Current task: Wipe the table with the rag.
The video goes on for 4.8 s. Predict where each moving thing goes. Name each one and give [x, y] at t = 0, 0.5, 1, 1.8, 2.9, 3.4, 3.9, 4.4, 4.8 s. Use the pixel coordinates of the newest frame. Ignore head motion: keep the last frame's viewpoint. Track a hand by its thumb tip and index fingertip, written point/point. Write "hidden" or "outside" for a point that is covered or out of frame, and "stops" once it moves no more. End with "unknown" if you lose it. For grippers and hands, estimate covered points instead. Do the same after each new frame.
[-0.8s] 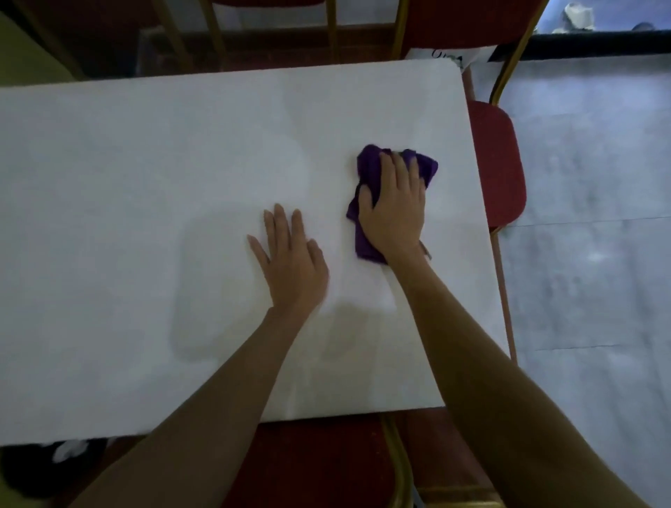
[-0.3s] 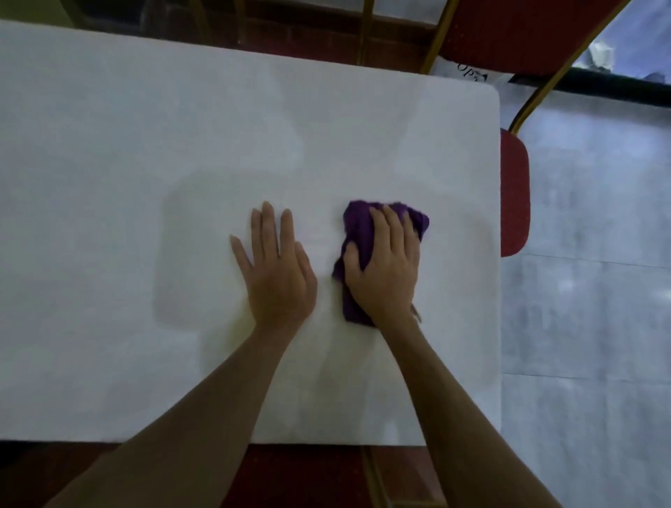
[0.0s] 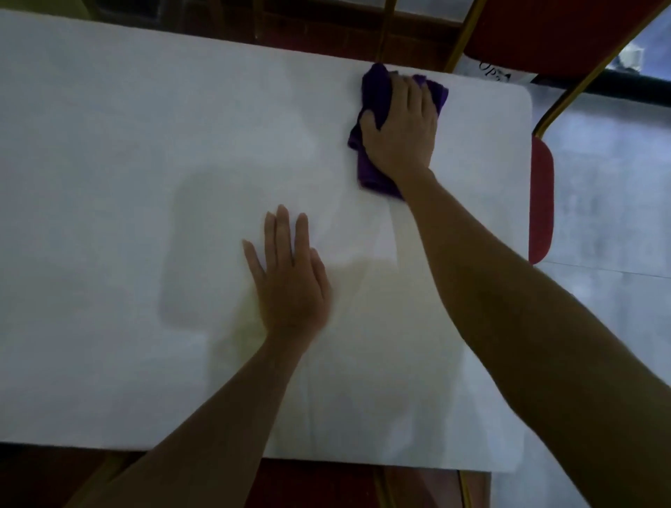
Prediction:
purple rag: [394, 128] [352, 310] [289, 209] [244, 193] [153, 204] [126, 328] [174, 353] [241, 373] [237, 390]
left hand: [308, 252]/[297, 218] [264, 267]/[259, 230] [188, 291]/[167, 261] [187, 291]/[167, 259] [32, 290]/[10, 257] [32, 291]/[14, 256] [56, 361]/[56, 316] [140, 385]/[129, 332] [199, 420]/[209, 368]
right hand: [369, 113]/[397, 82] [331, 294]/[348, 264] [267, 196]/[285, 165] [214, 186]/[231, 148] [112, 199]/[141, 157] [89, 326]/[114, 276] [139, 353]/[159, 302] [226, 399]/[191, 365] [277, 415]/[264, 380]

